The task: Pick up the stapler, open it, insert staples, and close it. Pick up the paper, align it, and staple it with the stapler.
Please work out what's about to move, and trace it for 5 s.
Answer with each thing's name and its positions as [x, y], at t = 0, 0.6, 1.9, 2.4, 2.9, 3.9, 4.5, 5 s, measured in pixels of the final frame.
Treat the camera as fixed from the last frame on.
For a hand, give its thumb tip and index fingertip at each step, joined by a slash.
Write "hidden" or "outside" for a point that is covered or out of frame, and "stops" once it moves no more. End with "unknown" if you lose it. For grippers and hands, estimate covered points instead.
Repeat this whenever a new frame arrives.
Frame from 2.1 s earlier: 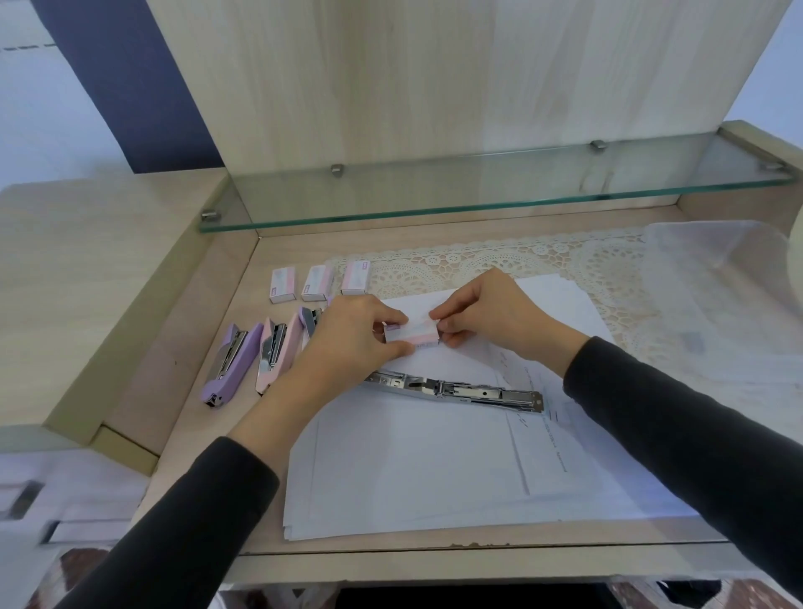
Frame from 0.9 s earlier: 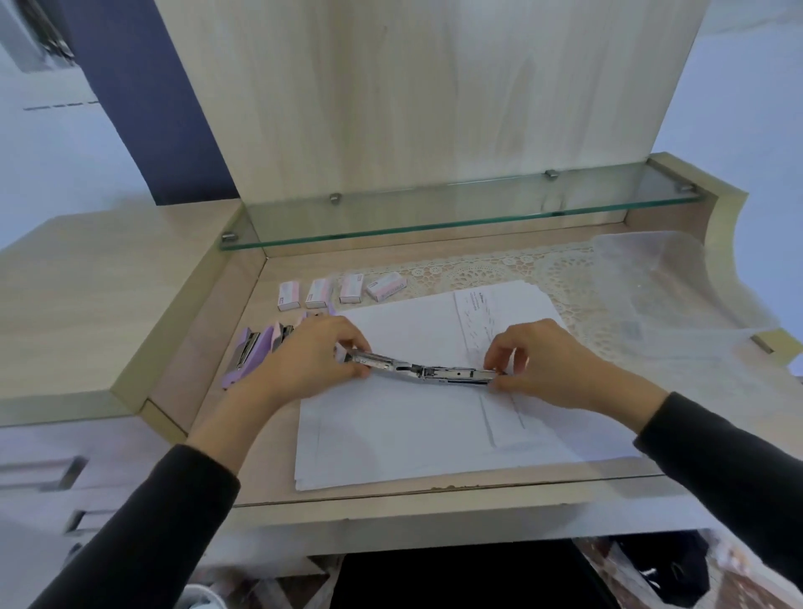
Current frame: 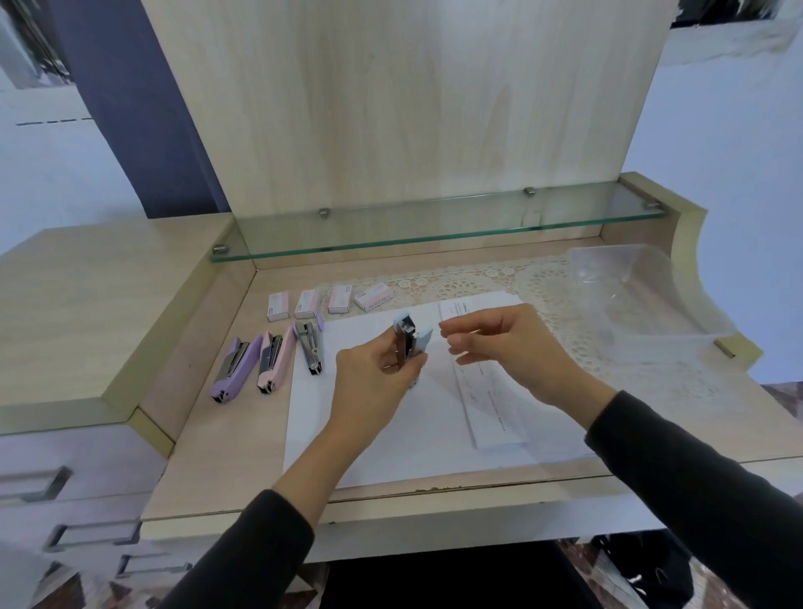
light blue stapler: [409, 344] [413, 350] [568, 348] [552, 345] [574, 352] stops
folded white printed paper: [417, 408] [417, 408] [406, 395] [407, 397] [410, 406] [423, 386] [445, 377] [456, 420]
left hand: [422, 354]/[416, 330] [418, 360]/[427, 340] [469, 336]/[448, 288] [469, 336]/[466, 295] [479, 316]/[465, 295] [415, 326]/[403, 319] [326, 348]/[341, 334] [450, 309]/[459, 300]
right hand: [449, 341]/[441, 327] [424, 379]/[435, 351] [539, 322]/[527, 329] [543, 345]/[531, 324] [466, 393]/[525, 397] [501, 364]/[512, 340] [530, 359]/[526, 340] [504, 309]/[484, 293]

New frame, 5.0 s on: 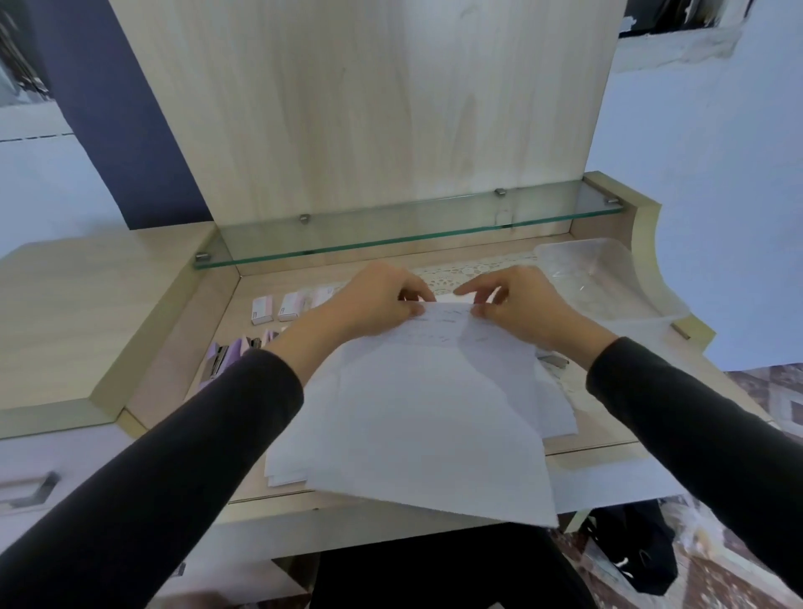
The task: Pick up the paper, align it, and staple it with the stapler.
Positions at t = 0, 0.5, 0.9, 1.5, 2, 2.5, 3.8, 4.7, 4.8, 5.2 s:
light blue stapler: [552, 359] [552, 359] [552, 359] [552, 359] [552, 359] [552, 359] [552, 359] [508, 320] [506, 309] [489, 280]
folded white printed paper: [433, 408] [422, 357] [412, 383] [406, 397] [406, 405] [407, 405] [415, 404] [402, 397] [400, 400] [392, 414]
left hand: [424, 304]/[432, 295] [337, 346]/[324, 323] [358, 400]/[338, 345] [438, 322]/[434, 291] [442, 338]/[429, 308] [453, 346]/[445, 307] [482, 371]/[438, 302] [458, 324]/[432, 283] [454, 320]/[431, 279] [431, 310]/[431, 307]
right hand: [474, 302]/[455, 287] [485, 339]/[516, 347] [467, 356]/[484, 331] [451, 348]/[438, 324] [478, 394]/[450, 360] [493, 392]/[458, 360] [523, 430]/[488, 402] [500, 321]/[506, 312] [499, 309]/[499, 302] [479, 275]/[476, 281]

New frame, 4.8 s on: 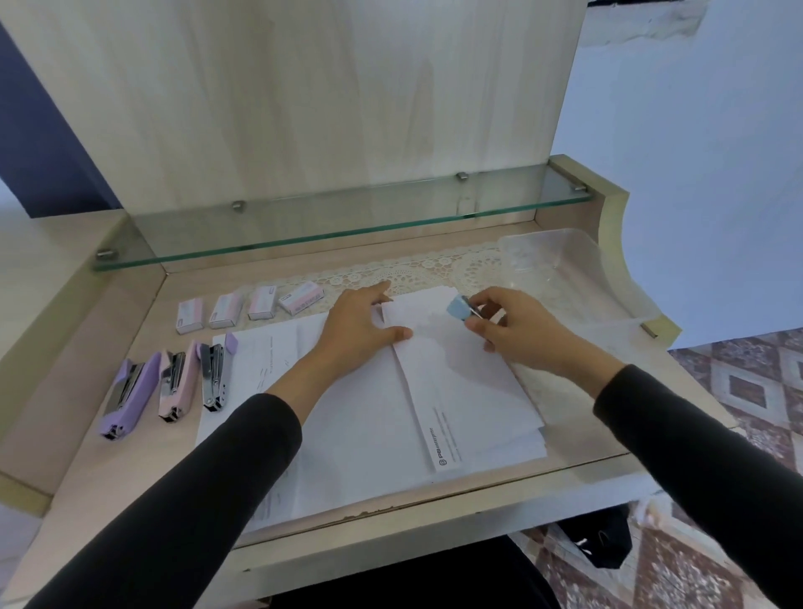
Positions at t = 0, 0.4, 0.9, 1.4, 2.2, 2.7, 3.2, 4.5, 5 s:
light blue stapler: [469, 311] [450, 280] [406, 344] [436, 294] [429, 299] [434, 305] [437, 307] [446, 307] [444, 310]
folded white printed paper: [354, 414] [344, 429] [339, 439] [340, 422] [365, 429] [369, 430] [360, 432] [356, 425] [355, 427]
left hand: [413, 323]/[387, 276] [387, 311]/[387, 308] [391, 331]/[382, 312] [389, 294]/[390, 273] [392, 289]/[399, 260] [398, 296]/[400, 297] [403, 295]/[404, 292] [408, 297]/[408, 293] [413, 299]/[409, 297]
right hand: [461, 312]/[461, 303] [439, 274]/[436, 280] [401, 344]/[394, 347] [428, 293]/[420, 284] [403, 303]/[409, 287] [414, 310]/[419, 296] [406, 321]/[417, 304] [417, 317]/[433, 307] [418, 317]/[430, 308]

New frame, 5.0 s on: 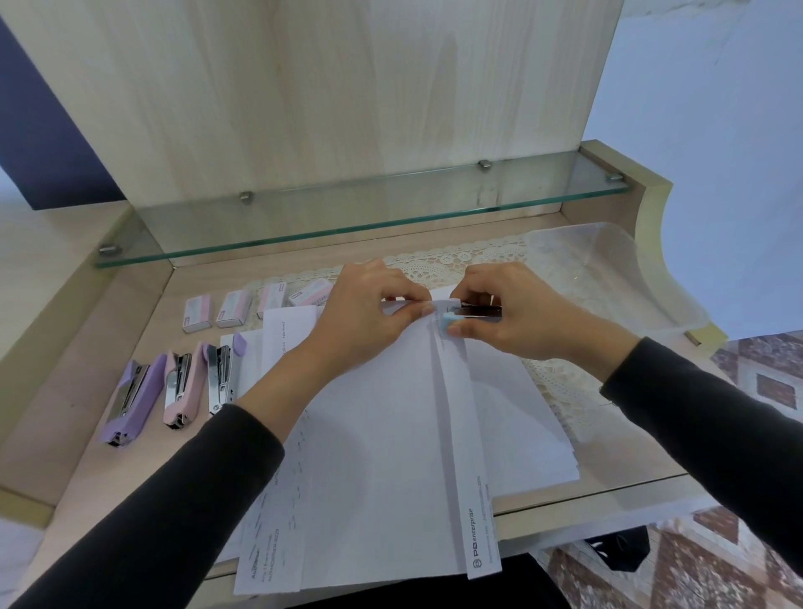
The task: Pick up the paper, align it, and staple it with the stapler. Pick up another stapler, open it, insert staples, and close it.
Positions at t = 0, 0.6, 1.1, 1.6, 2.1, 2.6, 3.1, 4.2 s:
light blue stapler: [468, 315] [485, 334] [512, 342] [486, 298] [502, 329] stops
folded white printed paper: [370, 442] [363, 433] [399, 419] [397, 428] stops
white and lavender stapler: [223, 373] [223, 373] [223, 373] [223, 373] [223, 373] [226, 364] [254, 340] [394, 358]
left hand: [433, 301]/[429, 299] [426, 299]/[428, 297] [429, 299]/[426, 285] [333, 324]/[335, 312] [169, 349]/[179, 370] [228, 373]/[201, 381] [260, 366]/[249, 367] [397, 334]/[393, 323]
right hand: [438, 322]/[451, 311] [456, 340]/[472, 333] [499, 348]/[523, 363] [498, 302]/[502, 303] [421, 352]/[402, 342] [420, 361]/[405, 348] [381, 349]/[376, 336] [408, 336]/[405, 327]

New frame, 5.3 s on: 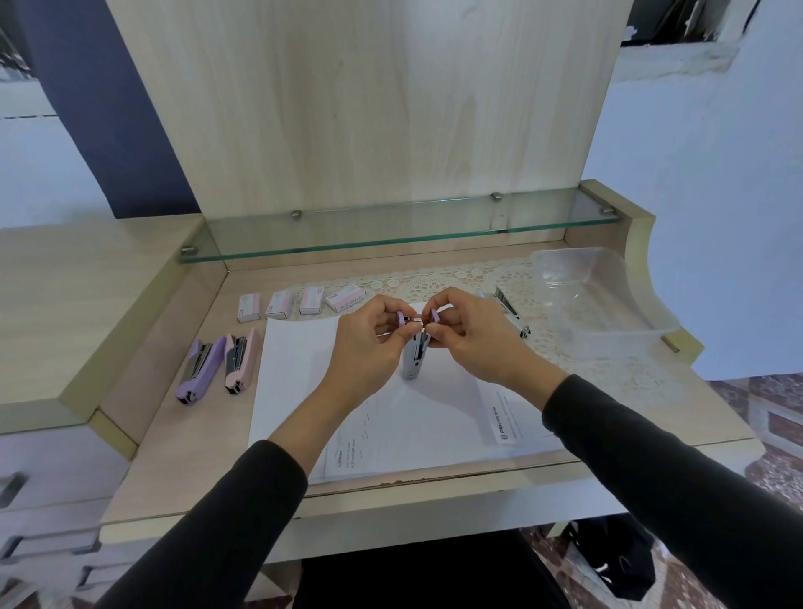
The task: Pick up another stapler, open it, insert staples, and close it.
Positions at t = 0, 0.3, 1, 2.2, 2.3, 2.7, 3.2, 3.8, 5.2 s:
white and lavender stapler: [415, 345] [418, 346] [413, 360] [426, 362] [424, 362] [430, 362] [421, 362] [416, 364] [400, 364]
left hand: [416, 322]/[414, 312] [422, 320]/[419, 312] [377, 341]/[373, 327] [410, 365]/[429, 350] [410, 374]/[423, 346] [433, 359]/[421, 357] [407, 357]/[407, 341] [391, 370]/[396, 355] [388, 367]/[392, 356]
right hand: [429, 323]/[425, 317] [434, 326]/[430, 319] [462, 349]/[455, 333] [455, 361]/[452, 349] [455, 361]/[452, 348] [459, 364]/[454, 355] [455, 368]/[455, 358] [456, 365]/[448, 355] [420, 356]/[422, 362]

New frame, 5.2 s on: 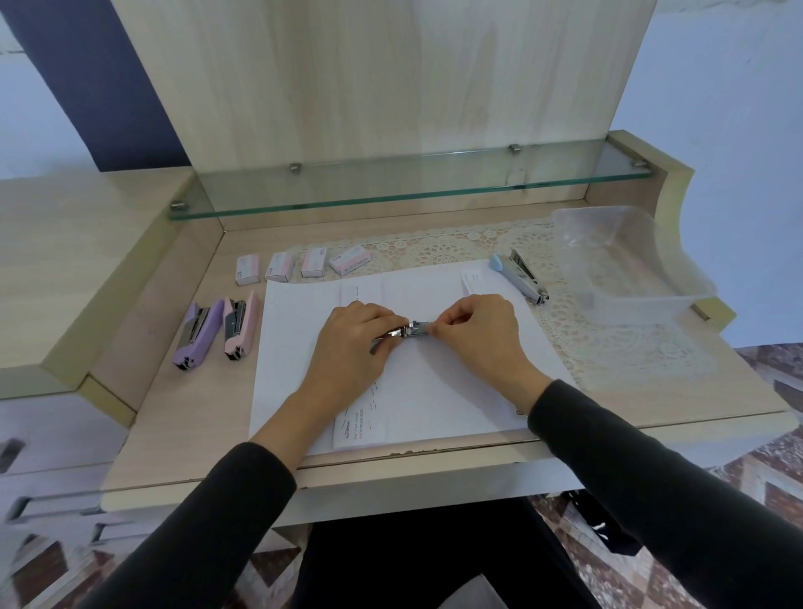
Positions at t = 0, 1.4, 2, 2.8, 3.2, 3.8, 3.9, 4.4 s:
small pink and white staple box: [349, 260] [349, 260] [349, 260] [361, 255] [362, 280] [356, 287] stops
left hand: [396, 334]/[400, 322] [398, 337]/[401, 325] [396, 318]/[399, 315] [368, 257]/[353, 240] [357, 282]/[358, 263] [361, 295]/[350, 271] [359, 295]/[348, 271] [364, 295]/[360, 272]
right hand: [431, 322]/[433, 328] [622, 248]/[614, 248] [443, 312]/[436, 300] [405, 260]/[403, 262] [380, 287]/[374, 260] [371, 296]/[371, 279] [375, 295]/[373, 278] [379, 289]/[369, 281]

